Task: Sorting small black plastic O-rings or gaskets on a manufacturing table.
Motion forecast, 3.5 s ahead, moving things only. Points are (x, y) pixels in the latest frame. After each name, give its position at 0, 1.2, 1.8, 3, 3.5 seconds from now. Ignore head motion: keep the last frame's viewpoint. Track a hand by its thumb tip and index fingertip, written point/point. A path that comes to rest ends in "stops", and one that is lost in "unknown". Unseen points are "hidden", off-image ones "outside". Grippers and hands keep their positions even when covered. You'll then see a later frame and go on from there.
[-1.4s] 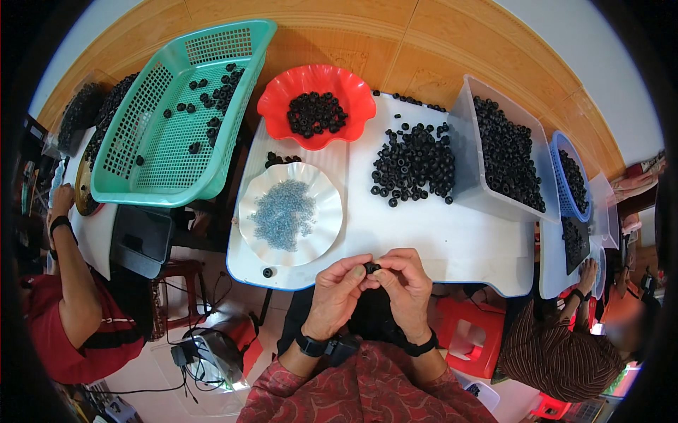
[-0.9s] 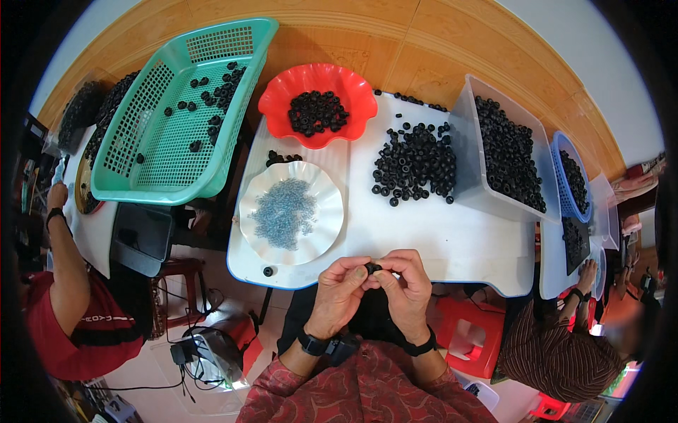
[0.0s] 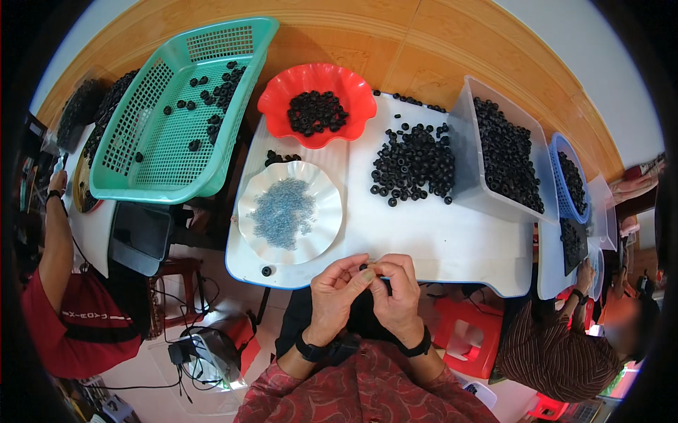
black plastic ring: (364, 268) (354, 269) (327, 151) hidden hidden
left hand: (366, 273)/(366, 257) (346, 266)/(356, 259) (316, 141)/(330, 148) (361, 247)/(367, 241) (368, 252)/(367, 241)
right hand: (371, 273)/(378, 267) (338, 281)/(358, 255) (370, 268)/(373, 255) (407, 231)/(392, 212) (403, 256)/(401, 240)

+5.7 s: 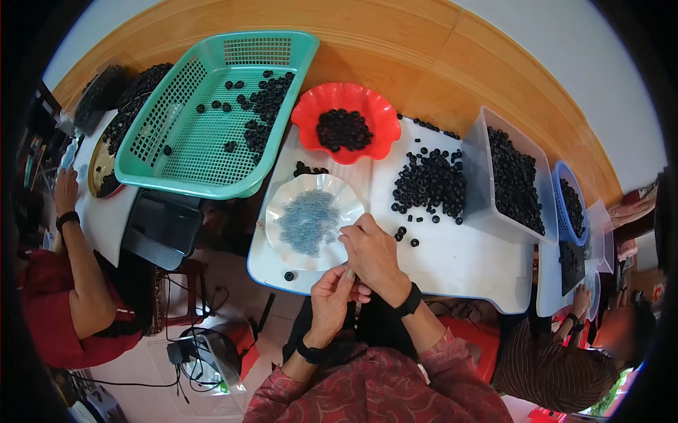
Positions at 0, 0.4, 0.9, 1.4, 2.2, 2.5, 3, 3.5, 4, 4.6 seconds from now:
black plastic ring: hidden hidden (356, 275) (368, 267) (369, 250) (374, 245) (380, 250) (376, 258) hidden hidden
left hand: (349, 273)/(356, 267) (348, 272)/(356, 269) (348, 269)/(357, 266) (360, 259)/(372, 257) (361, 245)/(371, 242) (366, 241)/(376, 237) (373, 243)/(381, 240) (370, 253)/(377, 244) (387, 258)/(390, 252) (400, 272)/(399, 268)
right hand: (346, 240)/(346, 233) (341, 235)/(343, 233) (351, 229)/(351, 227) (383, 234)/(376, 241) (399, 236)/(389, 239) (401, 242)/(391, 247) (402, 251)/(388, 253) (391, 256)/(383, 261) (397, 261)/(391, 263) (409, 271)/(402, 272)

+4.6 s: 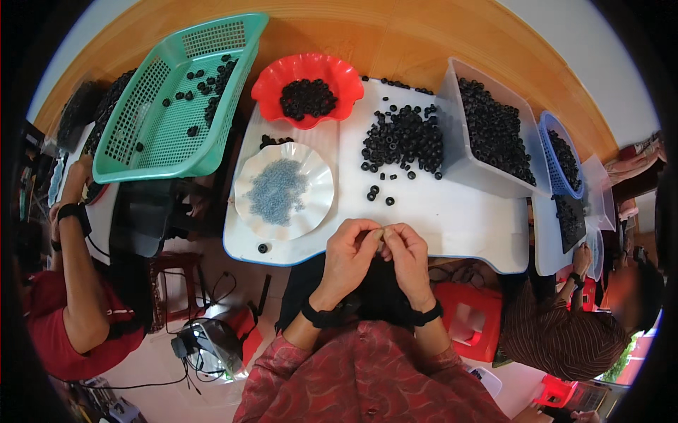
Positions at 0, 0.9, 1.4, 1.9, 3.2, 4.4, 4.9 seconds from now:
small black plastic insert: hidden hidden hidden hidden hidden (395, 181) (398, 196)
left hand: (377, 234)/(377, 229) (356, 233)/(367, 222) (362, 243)/(366, 222) (361, 244)/(368, 228) (359, 239)/(370, 231) (355, 234)/(365, 227) (350, 233)/(360, 225)
right hand: (388, 232)/(382, 234) (387, 236)/(382, 234) (387, 239)/(383, 237) (382, 243)/(381, 238) (376, 245)/(377, 242) (401, 187)/(398, 180) (401, 200)/(404, 193)

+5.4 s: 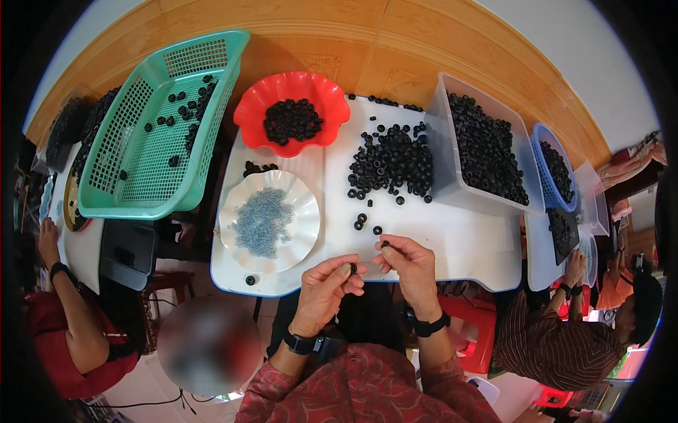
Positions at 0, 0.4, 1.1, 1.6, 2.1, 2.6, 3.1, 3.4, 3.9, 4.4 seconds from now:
small black plastic insert: (385, 244) (377, 260) (371, 267) (367, 269) (370, 267) (370, 269) (369, 269) (368, 269) (367, 270) hidden
right hand: (386, 249)/(382, 238) (382, 264)/(376, 254) (373, 272)/(371, 262) (368, 274)/(367, 263) (372, 273)/(370, 262) (371, 275)/(370, 264) (369, 276)/(370, 265) (368, 276)/(369, 266) (365, 276)/(369, 267) (361, 282)/(366, 272)

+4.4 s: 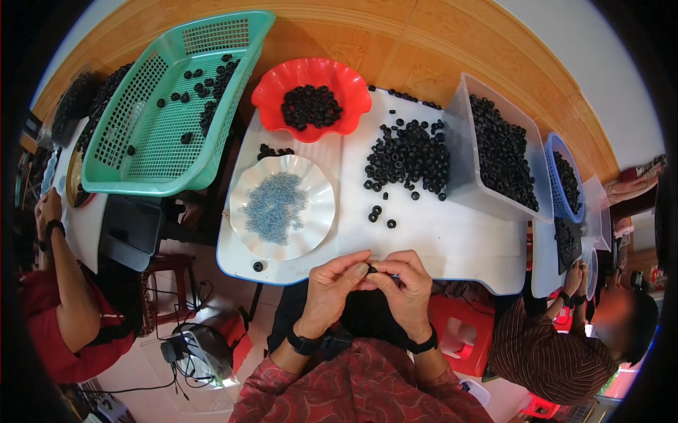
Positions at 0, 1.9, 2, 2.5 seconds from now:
black plastic ring: (371, 269) hidden hidden (349, 263)
left hand: (362, 269)/(369, 253) (354, 268)/(359, 256) (353, 268)/(358, 256) (337, 268)/(350, 251)
right hand: (372, 275)/(378, 265) (342, 263)/(352, 256) (342, 264)/(352, 256) (341, 283)/(365, 244)

